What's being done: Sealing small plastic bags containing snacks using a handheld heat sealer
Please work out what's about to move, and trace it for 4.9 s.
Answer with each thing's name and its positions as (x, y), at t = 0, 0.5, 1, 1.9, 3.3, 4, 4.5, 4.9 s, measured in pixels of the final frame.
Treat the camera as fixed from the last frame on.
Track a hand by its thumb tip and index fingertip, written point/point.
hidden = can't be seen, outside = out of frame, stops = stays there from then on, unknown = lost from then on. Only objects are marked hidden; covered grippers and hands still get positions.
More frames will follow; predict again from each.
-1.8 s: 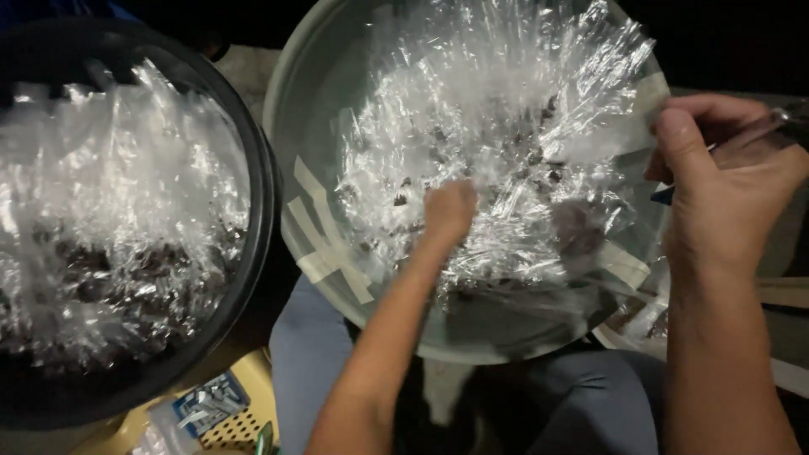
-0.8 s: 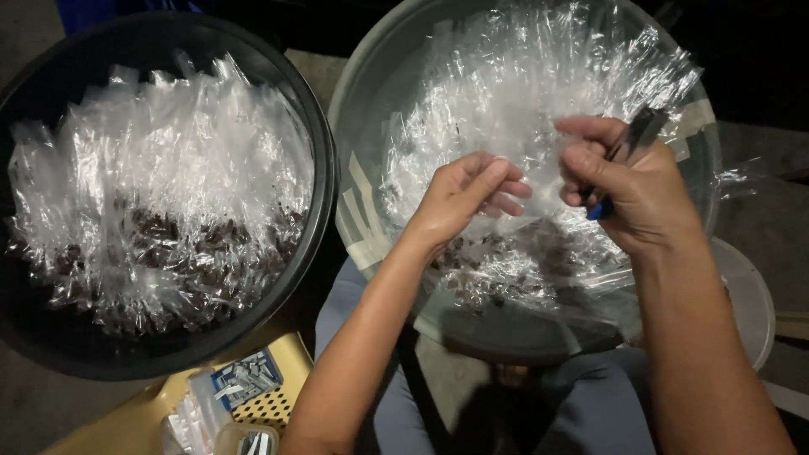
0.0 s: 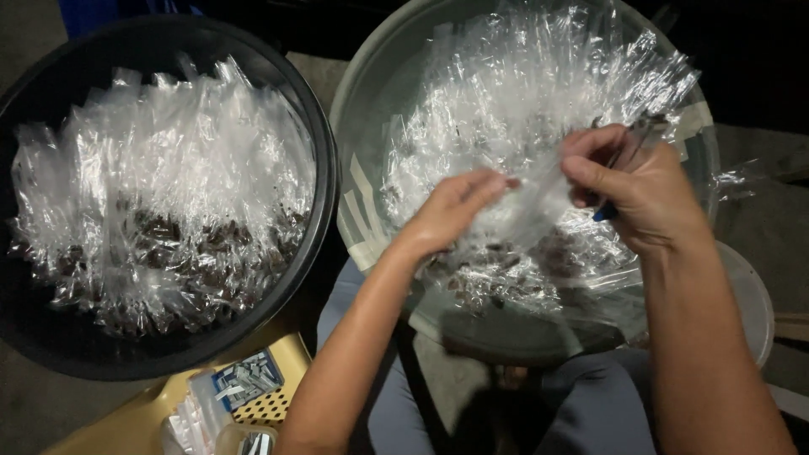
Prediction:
metal stapler with blue tip: (628, 158) (604, 177) (640, 167) (644, 148) (626, 170) (647, 169) (686, 169) (625, 169)
bunch of narrow clear snack bags: (531, 212) (524, 233) (545, 225) (535, 183) (47, 190) hidden hidden hidden
left hand: (502, 180)/(518, 183) (465, 156)/(510, 195) (521, 264)/(504, 269) (525, 202)/(536, 235) (76, 199)/(32, 210) (260, 147)/(211, 110) (512, 220)/(513, 217) (499, 150)/(507, 145)
right hand: (565, 169)/(578, 164) (538, 201)/(527, 147) (563, 173)/(574, 168) (576, 134)/(582, 116) (631, 136)/(624, 134) (649, 113)/(626, 140) (687, 115)/(664, 139) (583, 162)/(586, 163)

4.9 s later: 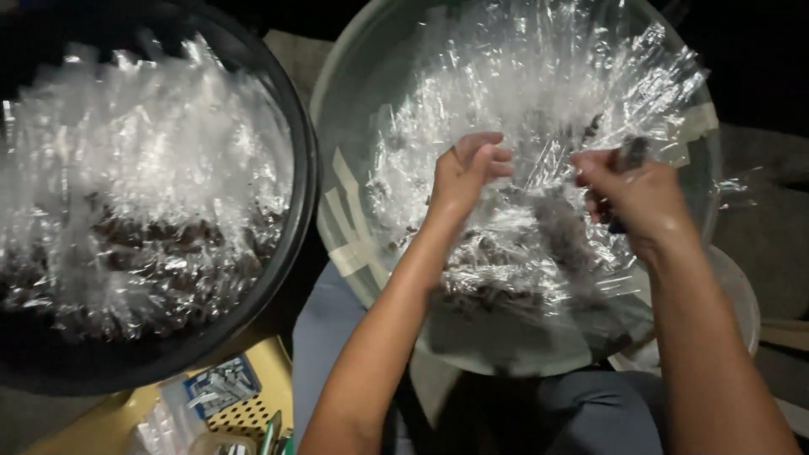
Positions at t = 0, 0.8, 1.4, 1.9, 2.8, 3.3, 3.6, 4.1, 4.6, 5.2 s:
metal stapler with blue tip: (626, 174) (591, 171) (582, 194) (792, 214) (640, 173) (694, 180) (799, 205) (790, 192) (698, 177) (588, 193)
bunch of narrow clear snack bags: (512, 171) (523, 202) (531, 236) (701, 177) (547, 198) (577, 235) (668, 194) (649, 192) (598, 208) (512, 234)
left hand: (492, 148)/(500, 143) (453, 151)/(444, 128) (523, 160)/(522, 130) (531, 205)/(533, 174) (497, 155)/(506, 150) (540, 295)/(563, 308) (502, 222)/(509, 209) (522, 170)/(519, 180) (516, 166)/(519, 165) (465, 140)/(488, 133)
right hand: (581, 165)/(583, 166) (543, 171)/(549, 165) (528, 210)/(531, 200) (771, 160)/(790, 169) (573, 183)/(580, 143) (614, 165)/(631, 171) (745, 170)/(765, 163) (711, 159)/(728, 163) (627, 173)/(641, 174) (525, 211)/(533, 204)

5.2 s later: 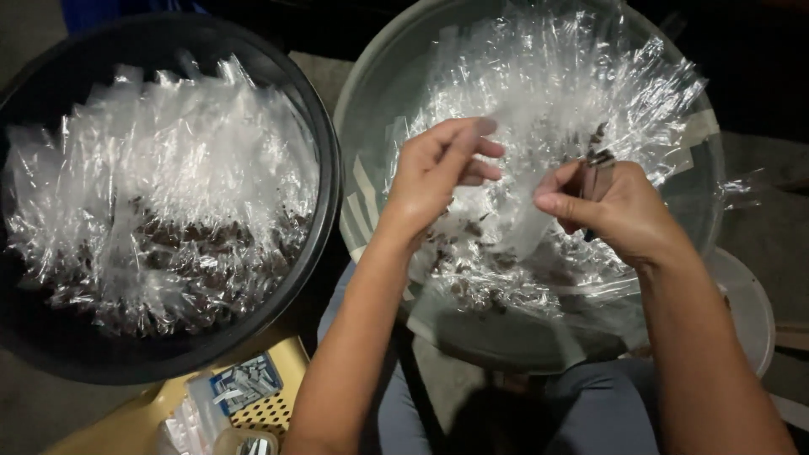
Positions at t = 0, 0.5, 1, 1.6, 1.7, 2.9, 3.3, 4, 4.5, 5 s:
metal stapler with blue tip: (594, 187) (606, 178) (620, 178) (627, 175) (627, 174) (602, 167) (676, 169) (678, 168) (712, 186) (666, 179)
bunch of narrow clear snack bags: (525, 227) (527, 217) (526, 217) (532, 220) (532, 220) (547, 224) (209, 134) (274, 128) stops
left hand: (481, 139)/(501, 133) (527, 202)/(529, 200) (510, 182)/(476, 125) (524, 210)/(494, 124) (522, 211)/(499, 128) (519, 274)/(517, 291) (238, 169)/(226, 159) (416, 150)/(402, 123) (501, 117)/(450, 118) (508, 103)/(518, 105)
right hand: (536, 205)/(543, 199) (544, 188)/(553, 188) (556, 185)/(560, 173) (560, 182)/(560, 174) (561, 183)/(566, 177) (608, 108)/(590, 150) (695, 118)/(675, 140) (670, 122)/(647, 149) (694, 147)/(668, 174) (625, 152)/(622, 160)

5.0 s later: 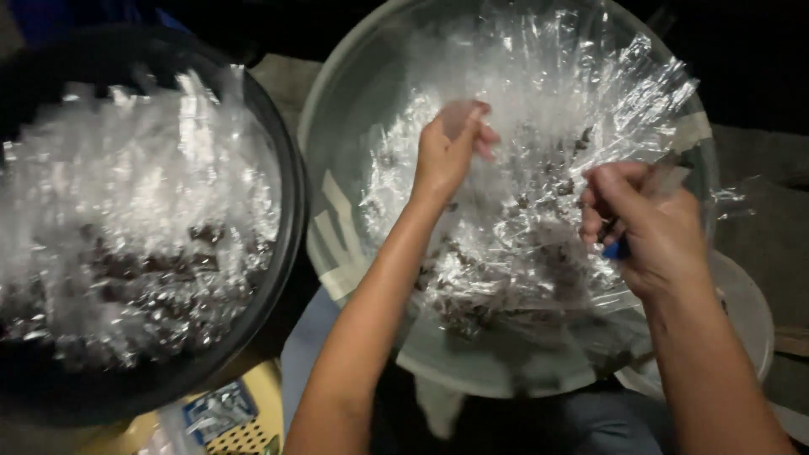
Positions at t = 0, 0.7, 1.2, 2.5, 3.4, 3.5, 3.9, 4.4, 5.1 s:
metal stapler with blue tip: (645, 202) (620, 182) (637, 189) (671, 209) (553, 221) (556, 221) (563, 219) (568, 226) (542, 219)
bunch of narrow clear snack bags: (474, 171) (500, 214) (512, 234) (511, 224) (474, 269) (471, 261) (479, 250) (475, 259) (487, 225)
left hand: (478, 112)/(489, 113) (491, 204)/(511, 218) (489, 250)/(515, 270) (434, 195)/(447, 220) (421, 175)/(486, 163) (435, 179)/(485, 177) (453, 197)/(449, 182) (471, 269)/(474, 205) (486, 234)/(496, 263)
right hand: (601, 171)/(598, 179) (569, 161)/(560, 146) (574, 172)/(579, 164) (579, 199)/(589, 198) (486, 234)/(480, 189) (488, 231)/(478, 191) (493, 225)/(492, 177) (495, 235)/(501, 226) (507, 175)/(505, 171)

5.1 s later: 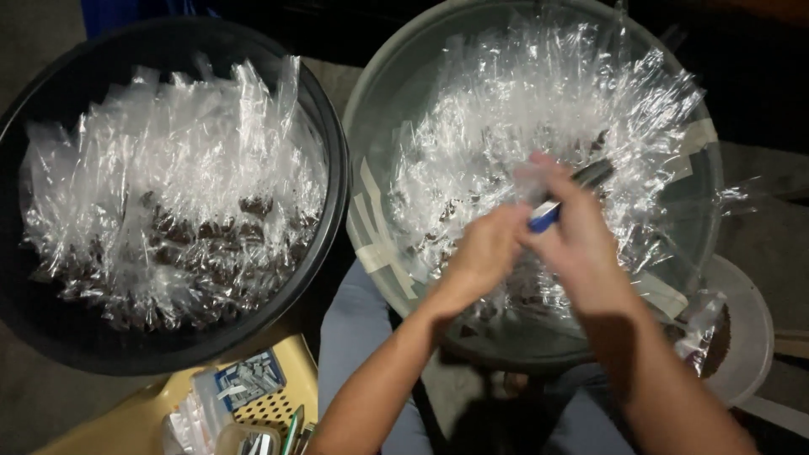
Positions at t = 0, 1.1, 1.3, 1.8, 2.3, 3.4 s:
metal stapler with blue tip: (571, 193) (663, 181) (647, 184) (704, 180) (779, 197) (698, 189)
bunch of narrow clear snack bags: (518, 202) (103, 143) (140, 148) hidden hidden hidden
left hand: (518, 208)/(525, 237) (118, 159)/(77, 164) (165, 188)/(128, 183) (271, 167)/(242, 121) (571, 148)/(526, 116) (498, 264)/(459, 209)
right hand: (542, 154)/(539, 152) (680, 148)/(673, 149) (656, 149)/(643, 144) (716, 128)/(681, 151) (785, 147)/(743, 165) (687, 145)/(662, 164)

